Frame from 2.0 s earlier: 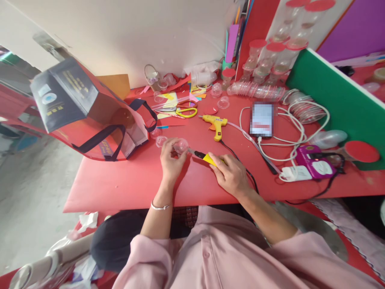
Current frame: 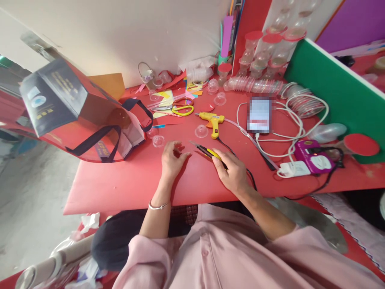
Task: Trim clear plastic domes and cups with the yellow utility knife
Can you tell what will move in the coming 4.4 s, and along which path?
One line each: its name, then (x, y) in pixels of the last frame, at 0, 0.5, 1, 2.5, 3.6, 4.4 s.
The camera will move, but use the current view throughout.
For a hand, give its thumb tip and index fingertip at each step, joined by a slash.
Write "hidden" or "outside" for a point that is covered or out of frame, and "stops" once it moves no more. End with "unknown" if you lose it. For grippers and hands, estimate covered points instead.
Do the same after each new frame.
yellow utility knife: (212, 154) (227, 149) (215, 161) (213, 162) (212, 163) (239, 157)
small clear plastic cup: (201, 132) (203, 132) (188, 147) stops
left hand: (189, 152)/(182, 144) (207, 137)/(201, 125) (192, 153)/(188, 144) (190, 152)/(189, 142) (178, 143)/(180, 146) (233, 195)/(222, 198)
right hand: (216, 160)/(213, 149) (226, 155)/(227, 141) (218, 169)/(215, 155) (217, 171)/(212, 157) (221, 168)/(212, 159) (241, 165)/(238, 151)

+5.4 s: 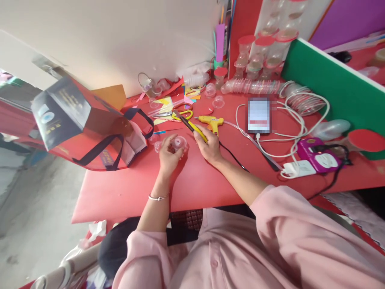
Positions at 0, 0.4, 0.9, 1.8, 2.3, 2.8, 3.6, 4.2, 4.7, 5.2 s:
yellow utility knife: (196, 128) (191, 137) (190, 138) (188, 145) (188, 146) (188, 145) (188, 144) (189, 145) (196, 132) (199, 119)
small clear plastic cup: (179, 144) (181, 145) (180, 145) (179, 147) (181, 148) (185, 146) (183, 146) (170, 146) (172, 148) (181, 137)
left hand: (184, 147)/(177, 135) (184, 148)/(179, 137) (181, 147)/(178, 137) (179, 148)/(174, 143) (172, 145)/(175, 147) (184, 149)/(182, 150) (176, 146)/(178, 152) (163, 144)/(171, 141) (169, 153)/(170, 142) (170, 127)/(184, 129)
right hand: (196, 133)/(193, 125) (190, 137)/(188, 132) (189, 142)/(190, 129) (184, 155)/(181, 131) (179, 157)/(179, 133) (185, 152)/(184, 131) (182, 151)/(182, 133) (184, 147)/(184, 133) (195, 137)/(192, 126) (196, 123)/(195, 117)

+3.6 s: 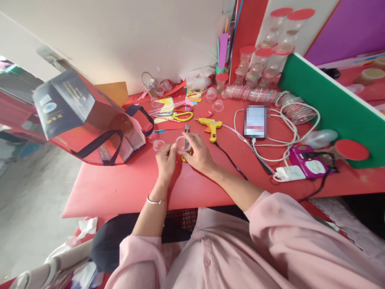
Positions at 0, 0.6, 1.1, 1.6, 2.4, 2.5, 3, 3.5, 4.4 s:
yellow utility knife: (186, 143) (187, 145) (195, 132) (199, 120) (194, 141) (193, 142) (199, 143) (198, 144) (198, 137)
small clear plastic cup: (182, 144) (169, 144) (171, 146) (181, 136) (177, 137) (177, 137) (182, 141) (182, 143) (173, 133)
left hand: (175, 144)/(177, 150) (162, 141)/(170, 139) (168, 150)/(170, 140) (170, 125)/(184, 128) (171, 139)/(176, 130) (173, 141)/(176, 130) (177, 144)/(179, 132) (178, 145)/(183, 136) (176, 136)/(170, 129)
right hand: (180, 150)/(181, 132) (182, 146)/(183, 133) (194, 137)/(192, 127) (196, 123)/(196, 117) (187, 135)/(187, 140) (188, 135)/(189, 142) (189, 137)/(194, 145) (189, 138)/(194, 147) (193, 135)/(186, 128)

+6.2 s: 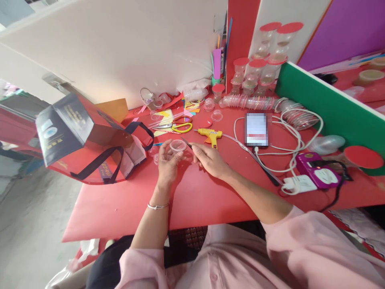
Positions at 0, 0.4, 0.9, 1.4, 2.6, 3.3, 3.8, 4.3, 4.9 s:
small clear plastic cup: (177, 147) (175, 148) (175, 148) (171, 152) (170, 155) (172, 154) (173, 155) (174, 154) (170, 159)
left hand: (182, 152)/(171, 141) (182, 153)/(171, 141) (180, 155)/(172, 144) (184, 155)/(173, 147) (184, 155)/(175, 152) (189, 156)/(177, 151) (187, 156)/(176, 152) (188, 156)/(178, 151) (185, 163)/(175, 155)
right hand: (193, 147)/(187, 147) (189, 152)/(185, 148) (189, 156)/(183, 147) (190, 157)/(185, 152) (190, 159)/(188, 152) (193, 155)/(191, 148) (193, 155)/(191, 148) (193, 156)/(191, 148) (192, 160)/(189, 151)

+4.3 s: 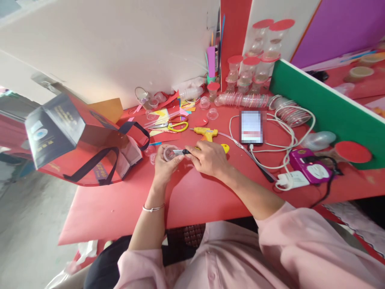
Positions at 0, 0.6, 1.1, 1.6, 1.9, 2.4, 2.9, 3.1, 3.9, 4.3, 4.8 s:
yellow utility knife: (199, 151) (197, 153) (193, 169) (224, 193) (225, 192) (221, 191) (222, 190) (224, 191) (223, 193) (222, 192) (227, 185)
small clear plastic cup: (170, 153) (166, 159) (159, 186) (191, 201) (194, 201) (185, 198) (187, 192) (188, 195) (189, 197) (187, 196) (187, 202)
left hand: (183, 155)/(174, 150) (181, 163)/(171, 154) (166, 193)/(161, 177) (175, 191)/(185, 195) (179, 190)/(190, 195) (168, 183)/(183, 190) (179, 196)/(180, 182) (181, 201)/(186, 184) (178, 199)/(188, 186) (179, 197)/(188, 184) (176, 201)/(192, 190)
right hand: (189, 155)/(186, 148) (188, 159)/(185, 150) (183, 179)/(177, 168) (212, 202)/(204, 186) (214, 201)/(206, 186) (211, 199)/(203, 186) (213, 196)/(206, 183) (214, 197)/(207, 184) (214, 198)/(204, 186) (213, 197)/(204, 185) (219, 189)/(211, 176)

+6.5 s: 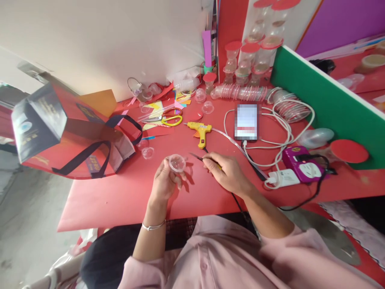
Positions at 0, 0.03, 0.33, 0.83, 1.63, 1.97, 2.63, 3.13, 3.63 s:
small clear plastic cup: (177, 164) (177, 164) (179, 155) (178, 155) (177, 159) (176, 160) (169, 158) (172, 158) (179, 157)
left hand: (167, 161)/(179, 159) (168, 160)/(179, 158) (171, 154)/(179, 150) (172, 159)/(175, 147) (169, 162)/(176, 153) (165, 161)/(177, 155) (157, 151)/(179, 155) (161, 152)/(178, 155) (172, 159)/(177, 151)
right hand: (205, 161)/(203, 164) (204, 162)/(202, 163) (204, 166)/(198, 153) (207, 166)/(195, 154) (209, 165)/(196, 155) (214, 162)/(200, 152) (210, 163)/(203, 157) (214, 160)/(206, 154) (207, 164)/(201, 154)

